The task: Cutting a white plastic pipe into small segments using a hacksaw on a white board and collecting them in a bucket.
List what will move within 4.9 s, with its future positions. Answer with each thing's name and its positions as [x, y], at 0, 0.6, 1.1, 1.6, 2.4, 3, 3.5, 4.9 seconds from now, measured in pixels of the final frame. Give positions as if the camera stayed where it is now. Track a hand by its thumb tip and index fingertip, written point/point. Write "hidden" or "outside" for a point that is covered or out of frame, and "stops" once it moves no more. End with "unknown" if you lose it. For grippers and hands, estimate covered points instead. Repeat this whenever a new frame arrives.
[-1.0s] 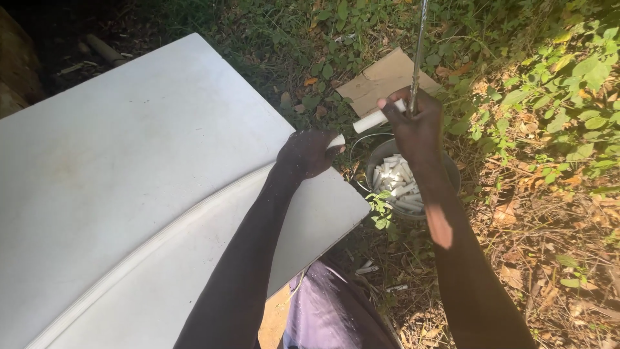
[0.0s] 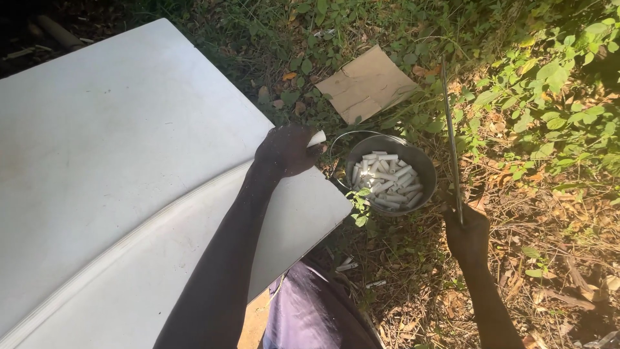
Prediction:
metal hacksaw: [452, 143] [382, 107] [387, 87] [371, 125] [351, 153] [368, 172] [376, 179] [378, 175]
long white plastic pipe: [157, 221] [178, 237] [134, 259] [171, 238] [167, 234] [167, 235] [165, 234] [169, 226]
left hand: [322, 147]/[312, 140] [354, 168]/[342, 163] [319, 164]/[318, 152] [331, 150]/[320, 149] [330, 143]/[317, 154] [330, 146]/[320, 154] [331, 144]/[318, 155] [334, 152]/[327, 150]
right hand: [443, 204]/[443, 199] [369, 165]/[368, 161] [368, 134]/[363, 139] [404, 226]/[396, 243] [380, 237]/[380, 265] [403, 265]/[406, 299] [407, 279]/[409, 311] [402, 271]/[408, 301]

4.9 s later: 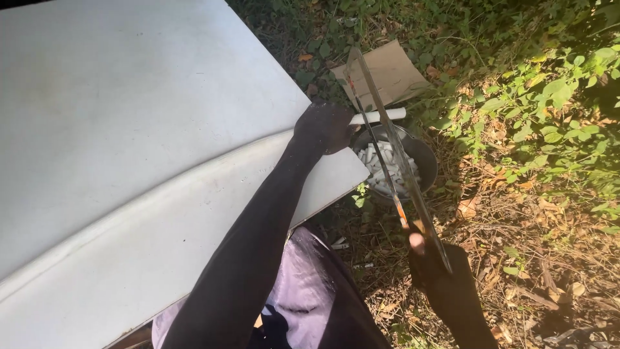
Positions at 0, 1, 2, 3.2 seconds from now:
metal hacksaw: [399, 152] [418, 179] [383, 137] [384, 157]
right hand: [410, 241]/[411, 269] [435, 264]/[436, 298] [394, 209]/[400, 220] [411, 251]/[404, 247]

